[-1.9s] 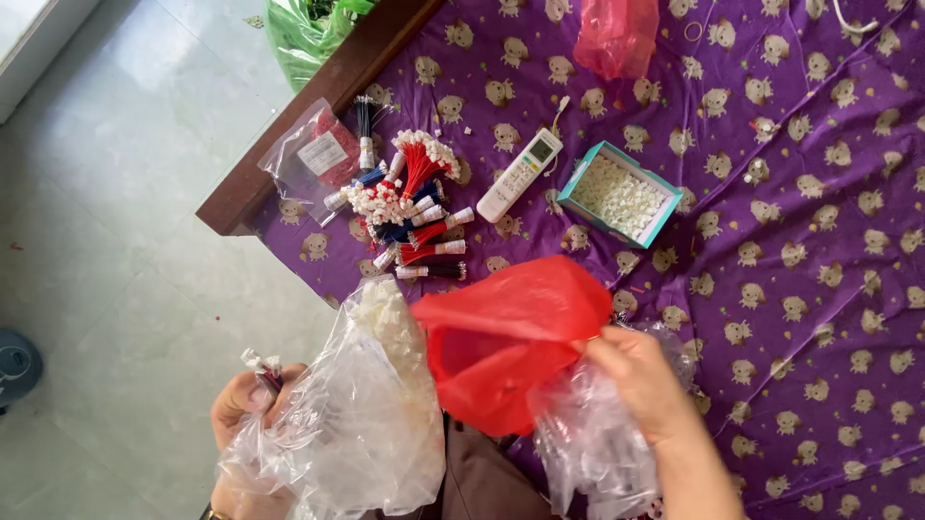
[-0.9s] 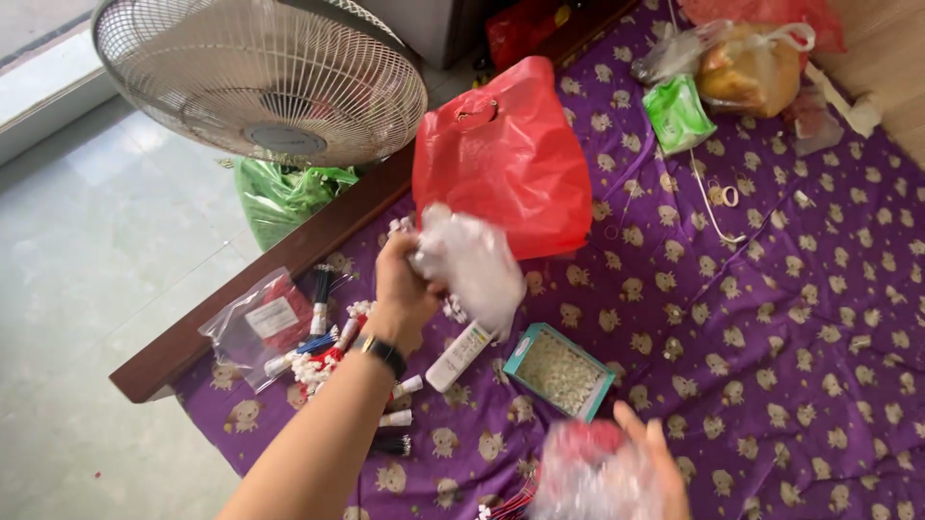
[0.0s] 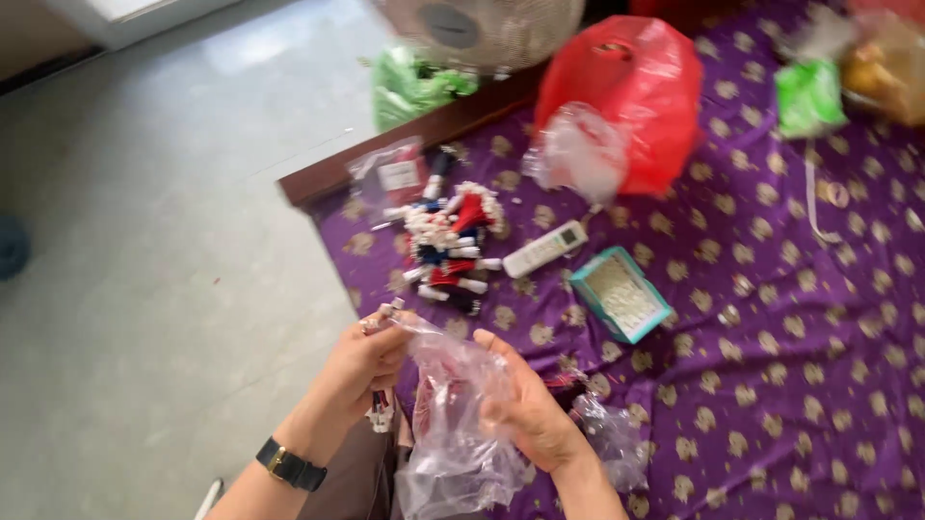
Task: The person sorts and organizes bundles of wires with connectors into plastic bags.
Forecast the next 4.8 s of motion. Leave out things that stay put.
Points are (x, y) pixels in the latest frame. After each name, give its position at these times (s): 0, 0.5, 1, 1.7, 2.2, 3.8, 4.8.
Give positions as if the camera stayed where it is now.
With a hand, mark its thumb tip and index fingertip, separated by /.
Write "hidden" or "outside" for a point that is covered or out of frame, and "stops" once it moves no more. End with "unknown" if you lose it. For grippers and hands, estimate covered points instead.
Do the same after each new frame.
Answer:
clear bag of small red clips: (460, 419) (250, 490) outside outside hidden outside outside
small bunch of red and blue wires: (382, 368) (290, 450) outside outside hidden hidden outside
wire with white connectors: hidden hidden (364, 518) (364, 518) (364, 518) hidden (162, 474)
left hand: (409, 331)/(408, 333) (322, 446)/(270, 412) outside outside outside unknown
right hand: (494, 398)/(478, 337) (362, 368)/(336, 391) (174, 471)/(186, 517) outside (402, 493)/(405, 494) unknown

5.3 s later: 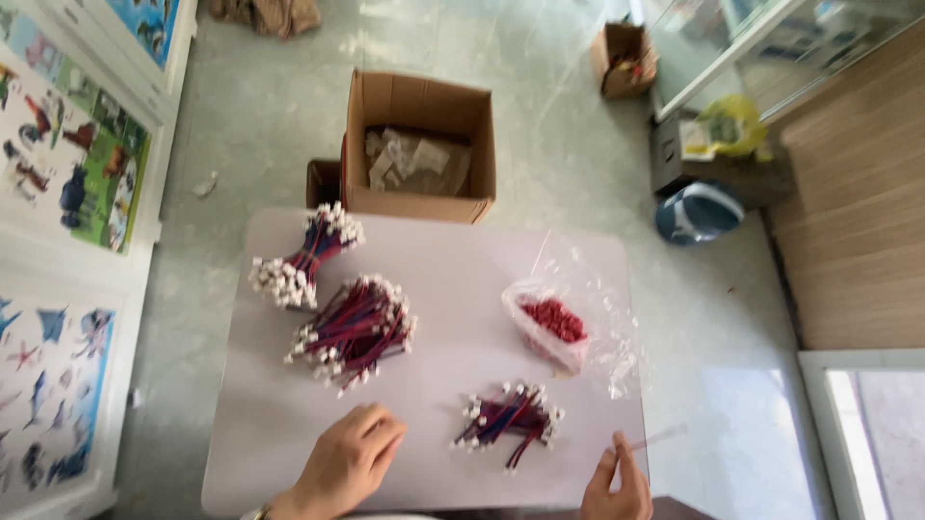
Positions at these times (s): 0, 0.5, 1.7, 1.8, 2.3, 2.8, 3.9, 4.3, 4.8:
wire with white connectors: (646, 442) (551, 396) (495, 357) (498, 358) (506, 353) (503, 346) (511, 340) (504, 337) (481, 354)
left hand: (400, 440)/(401, 432) (439, 421)/(431, 417) (512, 343)/(516, 334) (512, 344)/(516, 330) (516, 337)/(522, 336) (504, 339)/(510, 329) (516, 339)/(518, 330) (508, 336)/(508, 330) (501, 322)/(498, 324)
right hand: (604, 451)/(619, 435) (550, 421)/(556, 400) (516, 341)/(503, 345) (518, 342)/(504, 344) (527, 339)/(511, 343) (517, 329)/(504, 342) (519, 335)/(512, 333) (514, 335)/(512, 333) (522, 324)/(518, 327)

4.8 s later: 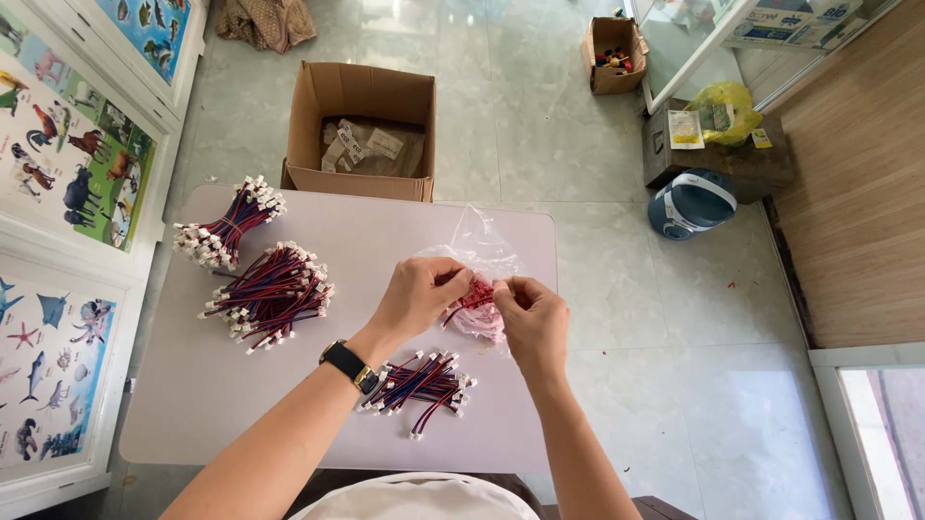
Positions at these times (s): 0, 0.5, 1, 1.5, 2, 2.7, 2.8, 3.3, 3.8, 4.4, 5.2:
wire with white connectors: (454, 309) (471, 293) (463, 300) (463, 289) (487, 266) (464, 266) (464, 264) (451, 259) (448, 275) (438, 275) (429, 274)
wire with white connectors: hidden hidden hidden hidden hidden (467, 316) (467, 299) (483, 283) (476, 286) (460, 289) (455, 282)
left hand: (472, 277)/(472, 281) (475, 292)/(481, 278) (462, 301)/(469, 291) (466, 289)/(470, 278) (499, 271)/(496, 267) (472, 277)/(466, 271) (471, 278)/(467, 273) (476, 268)/(472, 260) (467, 272)/(467, 267) (456, 282)/(463, 267) (457, 281)/(447, 281)
right hand: (497, 282)/(495, 288) (491, 289)/(482, 292) (482, 296)/(471, 303) (480, 283)/(467, 286) (450, 350)/(443, 340) (498, 301)/(490, 307) (500, 291)/(492, 301) (489, 270)/(480, 275) (484, 275)/(475, 279) (481, 273)/(468, 282) (469, 264)/(461, 286)

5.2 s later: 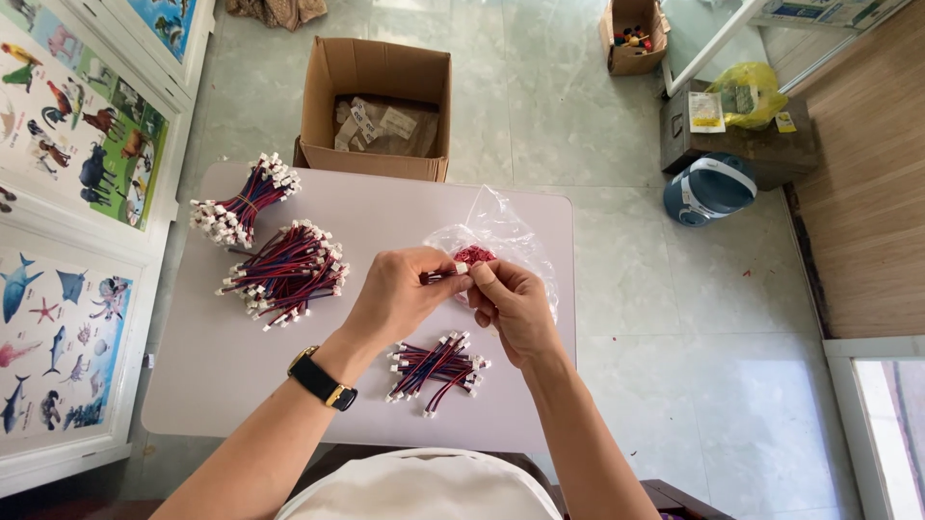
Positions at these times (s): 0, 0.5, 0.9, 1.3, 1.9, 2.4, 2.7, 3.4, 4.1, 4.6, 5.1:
wire with white connectors: (439, 273) (438, 275) (438, 272) (446, 239) (479, 246) (467, 233) (478, 257) (438, 247) (441, 251) (474, 269) (469, 274)
wire with white connectors: hidden hidden hidden hidden (452, 348) (466, 299) (489, 290) (464, 259) (463, 253) (492, 270) (486, 277)
left hand: (467, 282)/(457, 281) (469, 281)/(464, 276) (457, 276)/(462, 261) (459, 245)/(462, 236) (485, 260)/(480, 253) (488, 259)/(485, 256) (499, 276)/(488, 273) (464, 258)/(460, 247) (466, 261)/(458, 256) (494, 277)/(496, 264) (486, 278)/(493, 265)
right hand: (480, 264)/(471, 285) (484, 265)/(474, 281) (475, 261)/(466, 282) (455, 337)/(449, 330) (456, 351)/(454, 342) (510, 294)/(499, 299) (504, 276)/(494, 285) (479, 254)/(474, 250) (478, 250)/(472, 262) (507, 269)/(501, 282) (502, 264)/(491, 277)

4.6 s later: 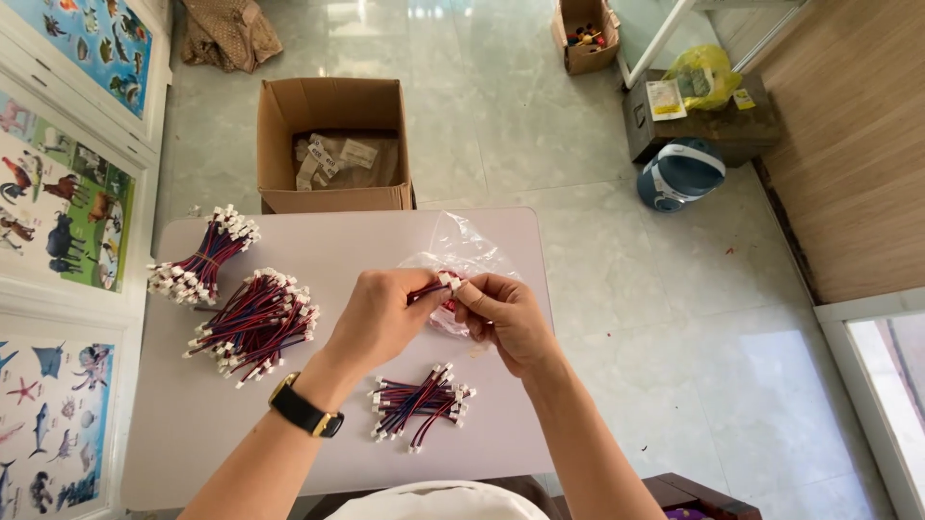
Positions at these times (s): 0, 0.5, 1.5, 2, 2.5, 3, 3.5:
wire with white connectors: (428, 289) (424, 295) (439, 308) (419, 297) (406, 296) (424, 300) (380, 313)
wire with white connectors: hidden hidden hidden (423, 416) (418, 388) (446, 329) (411, 315)
left hand: (448, 293)/(449, 281) (441, 295)/(446, 282) (438, 311)/(437, 302) (432, 303)/(417, 304) (426, 304)/(413, 310) (448, 304)/(453, 299) (400, 319)/(405, 305)
right hand: (465, 283)/(462, 297) (460, 280)/(453, 294) (437, 397)/(430, 385) (456, 392)/(448, 381) (445, 381)/(438, 379) (466, 312)/(461, 317) (428, 311)/(421, 316)

